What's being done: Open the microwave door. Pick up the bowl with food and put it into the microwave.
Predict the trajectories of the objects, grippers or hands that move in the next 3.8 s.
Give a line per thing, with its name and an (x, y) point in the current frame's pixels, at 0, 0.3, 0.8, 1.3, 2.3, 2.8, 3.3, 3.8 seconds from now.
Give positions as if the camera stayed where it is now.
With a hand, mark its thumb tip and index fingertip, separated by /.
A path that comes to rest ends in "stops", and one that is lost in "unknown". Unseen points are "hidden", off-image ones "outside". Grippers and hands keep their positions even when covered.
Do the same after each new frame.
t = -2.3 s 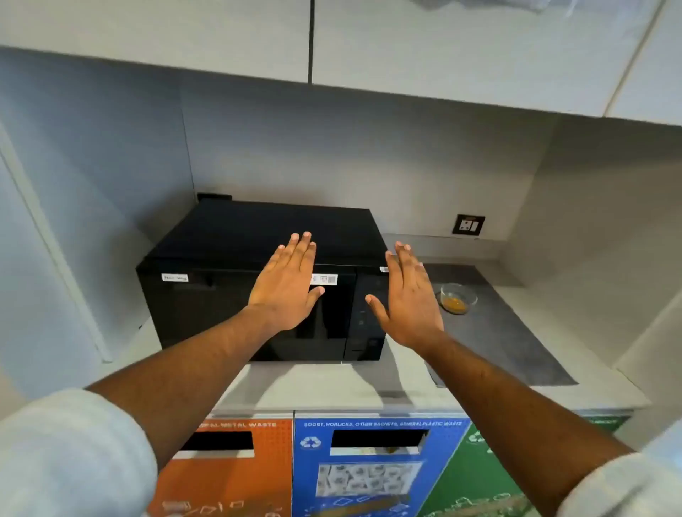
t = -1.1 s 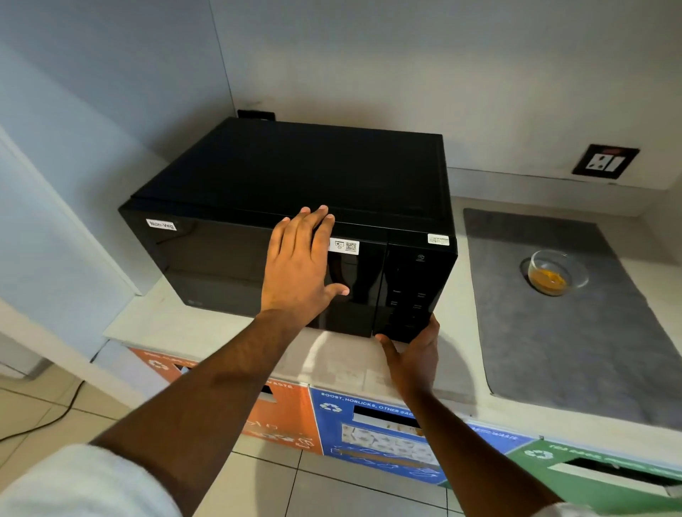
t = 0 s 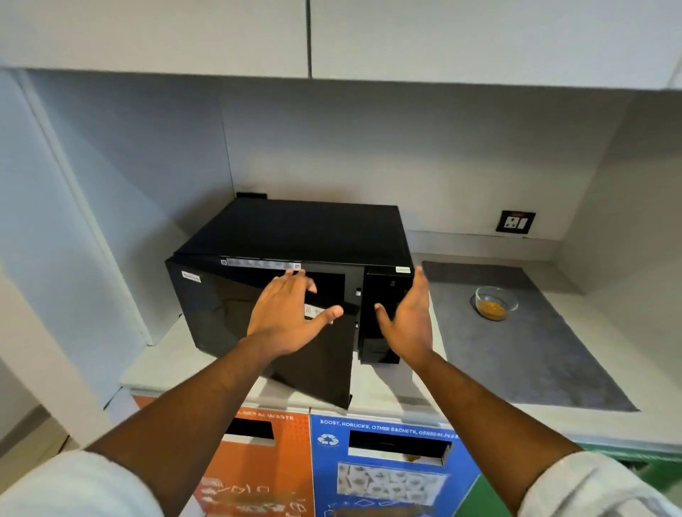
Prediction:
black microwave door: (266, 328) (251, 354) (172, 394) (101, 401) (123, 361) stops
left hand: (338, 303)/(313, 298) (290, 289)/(270, 318) (217, 330)/(163, 296) (176, 326)/(122, 302) (357, 336)/(324, 301) (471, 330)/(431, 303) (487, 312)/(458, 295) (487, 287)/(481, 286)
right hand: (376, 307)/(415, 271) (365, 309)/(386, 265) (362, 315)/(383, 267) (362, 316)/(382, 269) (437, 344)/(463, 296) (525, 334)/(539, 307) (509, 316)/(518, 308) (512, 297)/(504, 298)

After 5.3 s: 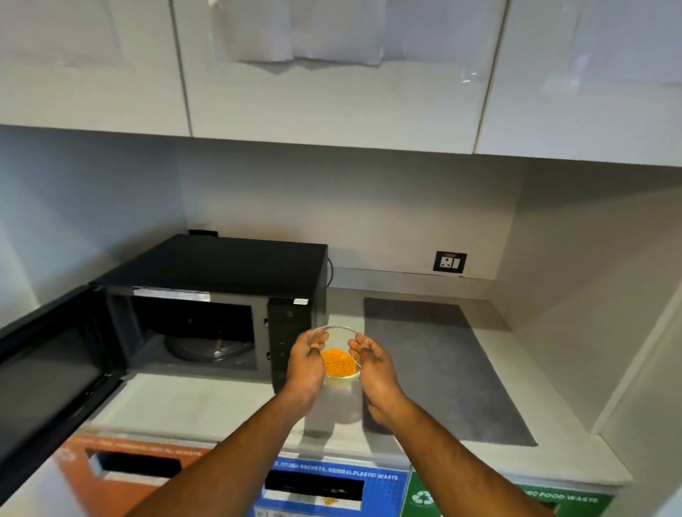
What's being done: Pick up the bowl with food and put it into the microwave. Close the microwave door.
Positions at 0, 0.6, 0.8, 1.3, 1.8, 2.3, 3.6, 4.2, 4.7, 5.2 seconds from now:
black microwave door: (48, 378) (48, 378) (48, 378) (48, 378) (48, 378) (48, 378) outside (12, 428) (142, 393) (174, 357)
glass bowl with orange food: (339, 355) (198, 376) (180, 365) (195, 333) (207, 321) (211, 318) (212, 317) (212, 317) (212, 317) hidden
left hand: (318, 344)/(328, 332) (172, 354)/(171, 349) (143, 364)/(150, 368) (176, 339)/(182, 327) (195, 330)/(201, 320) (199, 326)/(204, 320) (2, 382)/(2, 346) outside (150, 365)/(127, 340) (217, 343)/(213, 305)
right hand: (356, 341)/(348, 337) (223, 373)/(217, 367) (202, 365)/(198, 357) (216, 327)/(213, 330) (224, 322)/(219, 316) (224, 315)/(221, 312) (203, 326)/(222, 309) (261, 349)/(272, 301) (256, 330)/(274, 301) (245, 328)/(275, 304)

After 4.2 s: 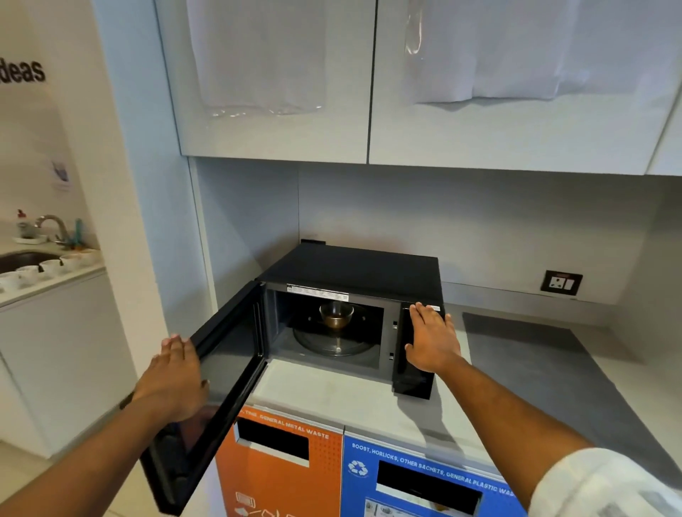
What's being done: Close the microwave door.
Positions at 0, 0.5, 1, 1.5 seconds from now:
black microwave door: (208, 384) (287, 372) (309, 349) (315, 346)
left hand: (209, 372)/(184, 334) (336, 344)/(311, 324) (374, 334)/(367, 302) (380, 323)/(374, 291)
right hand: (405, 345)/(413, 304) (408, 327)/(416, 304) (397, 324)/(415, 306) (404, 307)/(411, 302)

